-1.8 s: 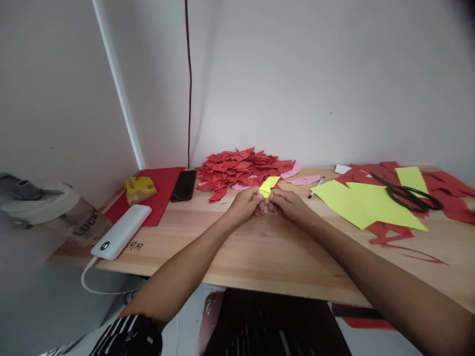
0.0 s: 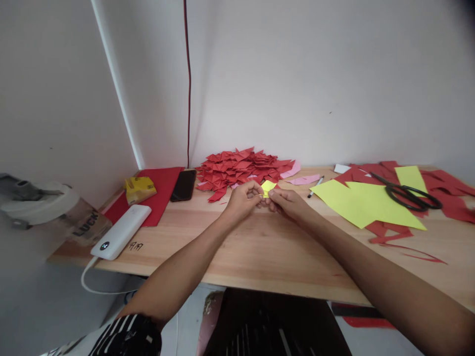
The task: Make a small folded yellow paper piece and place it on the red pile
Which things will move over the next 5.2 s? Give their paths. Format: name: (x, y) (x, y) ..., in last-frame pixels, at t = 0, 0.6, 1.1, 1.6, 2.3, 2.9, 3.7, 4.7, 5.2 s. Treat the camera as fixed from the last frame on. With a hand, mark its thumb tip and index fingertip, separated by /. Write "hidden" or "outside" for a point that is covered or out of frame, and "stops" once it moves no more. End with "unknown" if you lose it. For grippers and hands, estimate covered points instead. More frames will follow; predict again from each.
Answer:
left hand: (264, 197)/(263, 195) (263, 198)/(263, 196) (263, 198)/(263, 195) (264, 198)/(263, 195) (266, 196)/(260, 200) (263, 202)/(260, 202) (260, 202)/(262, 203) (261, 205)/(263, 208) (262, 204)/(263, 209)
right hand: (268, 192)/(268, 205) (267, 193)/(269, 206) (267, 195)/(268, 206) (267, 196)/(273, 208) (268, 199)/(277, 207) (268, 200)/(276, 208) (268, 199)/(275, 209) (270, 204)/(277, 210) (270, 203)/(276, 212)

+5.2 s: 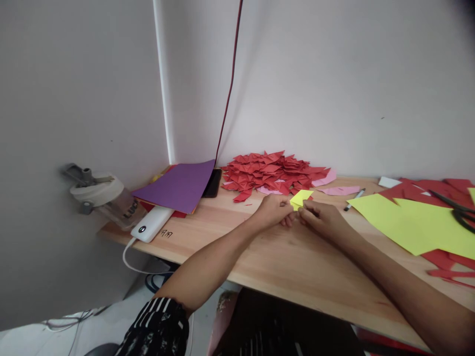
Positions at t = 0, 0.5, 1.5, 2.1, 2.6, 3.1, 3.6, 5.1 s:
left hand: (291, 210)/(293, 215) (290, 209)/(292, 211) (292, 206)/(293, 209) (296, 203)/(293, 205) (287, 192)/(286, 195) (295, 197)/(293, 201) (293, 198)/(290, 201) (298, 197)/(300, 201)
right hand: (300, 210)/(307, 220) (302, 209)/(307, 219) (302, 209)/(306, 217) (301, 208)/(302, 217) (333, 185)/(330, 199) (304, 198)/(311, 210) (305, 199)/(302, 199) (307, 197)/(304, 194)

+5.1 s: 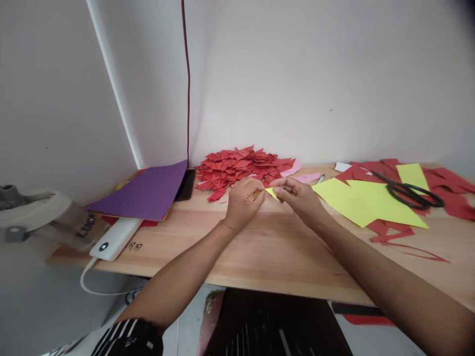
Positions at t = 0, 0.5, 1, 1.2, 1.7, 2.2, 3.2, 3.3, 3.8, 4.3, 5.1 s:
small folded yellow paper: (271, 193) (270, 194) (269, 197) (268, 199) (267, 199) (266, 197) (266, 195) (266, 194) (264, 191) (259, 188) (258, 189)
right hand: (272, 189)/(271, 187) (272, 190)/(272, 192) (273, 192)/(273, 195) (271, 193)/(272, 197) (273, 192)/(272, 195) (272, 192)/(271, 196) (272, 193)/(271, 193) (272, 192)/(271, 194) (274, 193)/(270, 195) (271, 194)/(266, 196) (267, 197)/(266, 197)

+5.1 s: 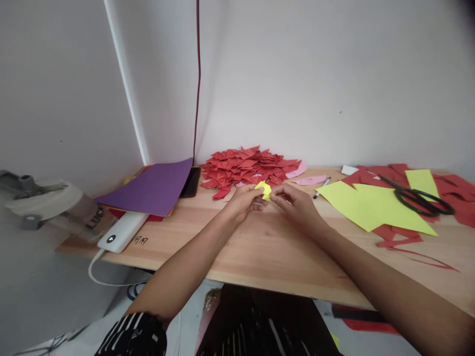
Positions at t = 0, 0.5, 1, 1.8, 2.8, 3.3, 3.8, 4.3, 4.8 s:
small folded yellow paper: (263, 189) (269, 185) (270, 187) (273, 188) (272, 185) stops
left hand: (267, 189)/(265, 192) (275, 194)/(268, 192) (270, 191)/(270, 194) (272, 193)/(271, 190) stops
right hand: (272, 197)/(271, 197) (274, 195)/(274, 198) (274, 195)/(271, 198) (274, 193)/(277, 195) (275, 191)/(278, 193) (275, 192)/(278, 193) (277, 192)/(278, 191) stops

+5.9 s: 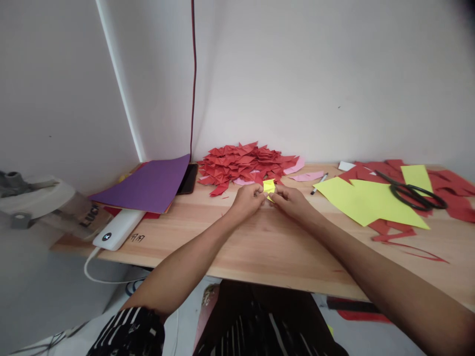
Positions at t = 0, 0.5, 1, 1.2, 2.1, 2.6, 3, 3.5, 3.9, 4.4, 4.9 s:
left hand: (268, 194)/(262, 199) (269, 195)/(264, 202) (268, 198)/(264, 204) (267, 197)/(263, 203) (266, 192)/(261, 199) (263, 190)/(263, 196) (266, 192)/(268, 196) (267, 195)/(272, 199) (273, 196)/(272, 201) (268, 198)/(264, 204) (269, 200)/(265, 205)
right hand: (270, 195)/(275, 202) (269, 193)/(273, 202) (269, 196)/(271, 198) (271, 194)/(277, 200) (270, 195)/(273, 200) (275, 189)/(273, 187) (274, 189)/(273, 190) (274, 188)/(275, 190) (273, 188)/(275, 189) (272, 197)/(273, 201) (270, 198)/(270, 199)

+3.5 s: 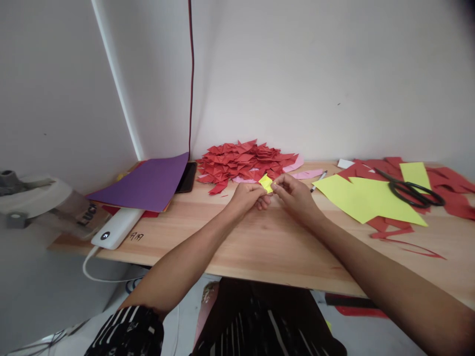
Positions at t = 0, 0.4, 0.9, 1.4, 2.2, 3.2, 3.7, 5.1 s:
left hand: (266, 193)/(271, 197) (272, 194)/(271, 199) (266, 195)/(263, 202) (268, 198)/(264, 203) (263, 195)/(262, 200) (261, 194)/(259, 200) (263, 195)/(260, 201) (261, 190)/(258, 196)
right hand: (272, 185)/(274, 188) (272, 186)/(273, 187) (270, 195)/(272, 199) (269, 196)/(269, 197) (269, 195)/(271, 199) (266, 194)/(270, 199) (267, 196)/(271, 198) (270, 188)/(274, 189)

